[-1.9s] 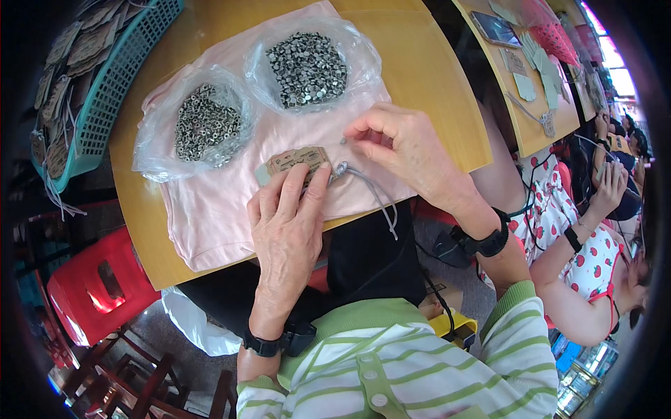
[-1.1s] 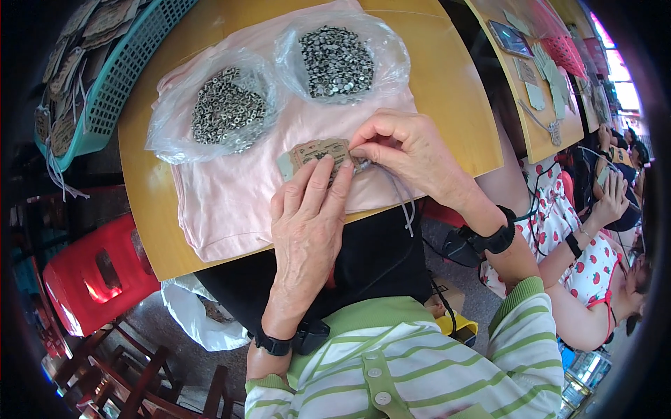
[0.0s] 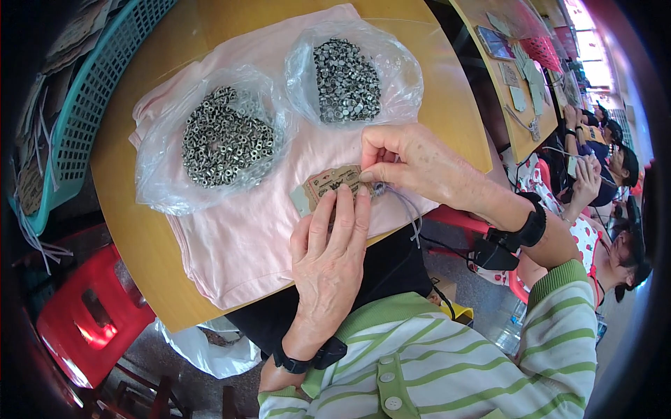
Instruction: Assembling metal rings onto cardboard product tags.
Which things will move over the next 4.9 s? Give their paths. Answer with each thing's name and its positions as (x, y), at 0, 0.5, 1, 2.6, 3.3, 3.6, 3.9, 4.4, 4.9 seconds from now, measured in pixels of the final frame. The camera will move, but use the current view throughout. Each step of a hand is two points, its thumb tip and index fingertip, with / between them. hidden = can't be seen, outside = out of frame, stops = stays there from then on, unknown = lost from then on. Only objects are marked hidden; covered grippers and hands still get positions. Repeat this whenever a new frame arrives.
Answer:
left hand: (355, 236)/(360, 193) (346, 239)/(357, 189) (342, 235)/(357, 188) (344, 232)/(349, 201) (339, 236)/(347, 196) (339, 235)/(348, 194) (345, 226)/(350, 195) (343, 235)/(349, 194) (346, 237)/(352, 197)
right hand: (367, 173)/(376, 169) (367, 170)/(373, 164) (343, 94)/(341, 88) (369, 161)/(368, 154) (366, 159)/(366, 152) (357, 167)/(357, 160) (342, 169)/(340, 162) (337, 161)/(343, 156) (337, 170)/(347, 165)

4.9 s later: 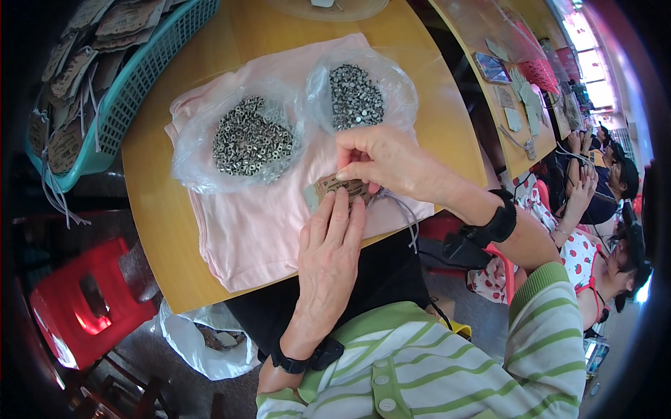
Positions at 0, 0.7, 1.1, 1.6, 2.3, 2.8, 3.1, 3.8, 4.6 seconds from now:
brown cardboard tag with grey cord: (340, 189) (338, 189) (337, 185) (337, 185) (337, 192) (338, 191) (339, 191) (341, 187) (353, 194)
left hand: (350, 238)/(357, 200) (346, 233)/(353, 205) (346, 231)/(353, 201) (345, 237)/(348, 198) (347, 233)/(351, 197) (343, 237)/(348, 198) (343, 239)/(349, 201) (343, 231)/(351, 199) (334, 201)/(327, 160)
right hand: (345, 175)/(354, 172) (347, 127)/(351, 121) (354, 113)/(353, 107) (339, 162)/(340, 158) (330, 180)/(323, 178) (325, 176)/(326, 176) (323, 178)/(329, 174) (325, 181)/(328, 177) (385, 209)/(392, 194)

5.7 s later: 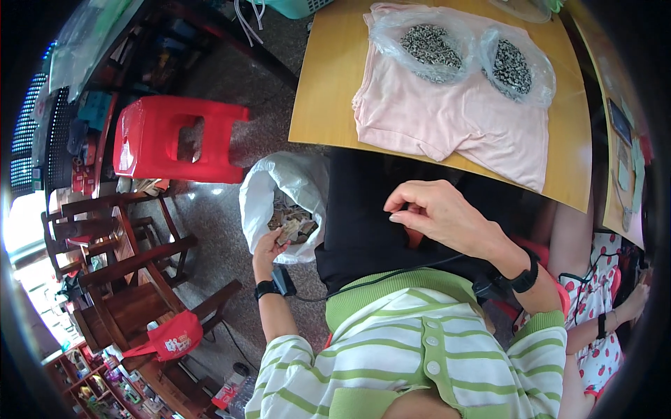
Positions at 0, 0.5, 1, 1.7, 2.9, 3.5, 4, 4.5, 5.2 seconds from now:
brown cardboard tag with grey cord: outside outside outside outside (472, 148) (466, 128) (436, 115) (433, 99) (431, 116)
left hand: (279, 228)/(284, 229) (285, 176)/(293, 171) outside outside (478, 161)/(468, 130) (481, 137)/(481, 121) (457, 123)/(450, 106) (456, 102)/(450, 91) (454, 121)/(448, 108)
right hand: (397, 221)/(396, 211) (411, 212)/(412, 206) (436, 204)/(436, 198) (472, 184)/(471, 175) (510, 149)/(504, 147) (510, 150)/(509, 142) (489, 129)/(485, 126) (445, 67)/(448, 65) (440, 66)/(443, 66)

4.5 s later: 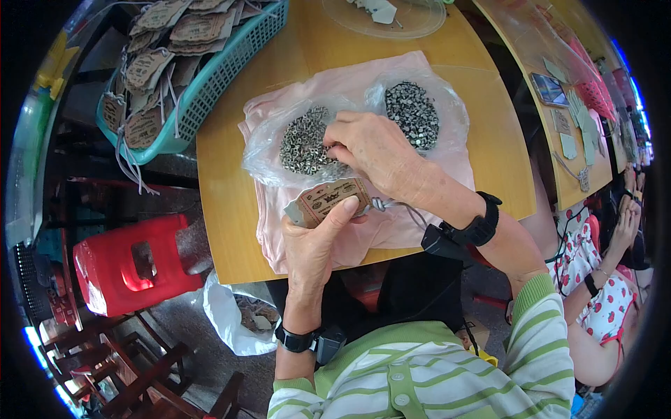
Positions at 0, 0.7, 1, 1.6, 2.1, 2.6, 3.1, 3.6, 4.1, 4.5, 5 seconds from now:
brown cardboard tag with grey cord: (330, 200) (336, 211) (336, 209) (333, 205) (336, 207) (338, 207) (337, 208) (328, 207) (330, 205) (333, 225) (350, 228)
left hand: (352, 201)/(344, 185) (358, 215)/(350, 197) (359, 213)/(354, 197) (355, 208)/(349, 193) (358, 210)/(355, 195) (359, 210)/(358, 197) (359, 211)/(355, 196) (349, 209)/(343, 194) (347, 210)/(342, 192) (355, 228)/(348, 212) (372, 233)/(366, 219)
right hand: (336, 151)/(338, 145) (330, 152)/(333, 148) (325, 151)/(330, 146) (327, 140)/(332, 134) (335, 144)/(337, 139) (327, 142)/(330, 137) (348, 141)/(350, 138) (396, 184)/(390, 169) (392, 181)/(395, 174) (399, 177)/(397, 168) (403, 175)/(401, 169)

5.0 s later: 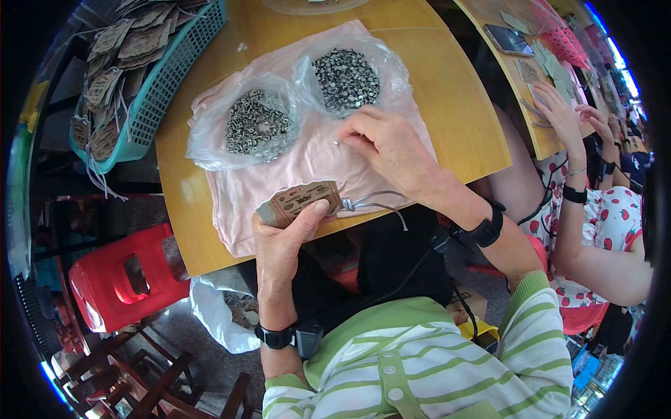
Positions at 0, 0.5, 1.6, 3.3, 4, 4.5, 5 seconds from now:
brown cardboard tag with grey cord: (301, 202) (302, 200) (303, 200) (295, 197) (297, 192) (296, 189) (292, 188)
left hand: (322, 204)/(318, 191) (323, 204)/(319, 192) (326, 202)/(323, 189) (311, 199)/(306, 184) (316, 195)/(310, 179) (315, 192)/(311, 176) (307, 189)/(306, 174)
right hand: (352, 142)/(348, 136) (347, 145)/(346, 138) (342, 144)/(345, 137) (351, 143)/(352, 139) (350, 144)/(349, 137) (344, 146)/(347, 139) (328, 167)/(321, 168)

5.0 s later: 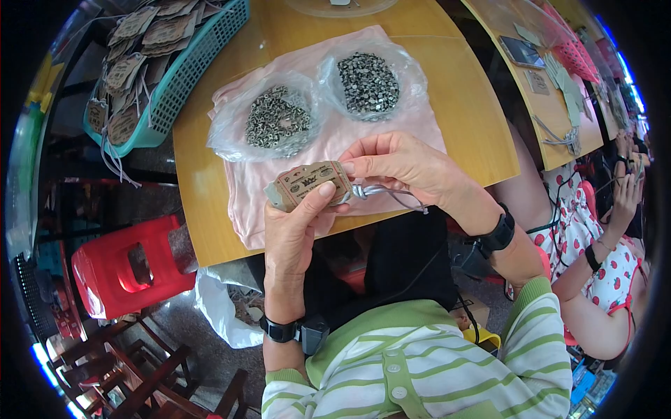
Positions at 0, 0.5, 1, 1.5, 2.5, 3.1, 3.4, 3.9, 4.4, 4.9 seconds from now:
brown cardboard tag with grey cord: (310, 183) (312, 185) (310, 186) (311, 186) (314, 189) (311, 185) (322, 197) (324, 196) (330, 201) (332, 202)
left hand: (325, 185)/(325, 171) (331, 188)/(328, 174) (328, 185)/(326, 173) (331, 187)/(324, 175) (341, 184)/(334, 172) (327, 183)/(326, 171) (326, 186)/(324, 171) (328, 182)/(324, 169) (330, 185)/(328, 175) (326, 181)/(327, 170)
right hand: (347, 165)/(339, 166) (349, 167)/(343, 171) (352, 168)/(344, 175) (352, 170)/(345, 178) (356, 173)/(352, 176) (350, 174)/(343, 165) (355, 183)/(350, 177) (354, 176)/(355, 172) (354, 183)/(352, 181) (357, 181)/(354, 178)

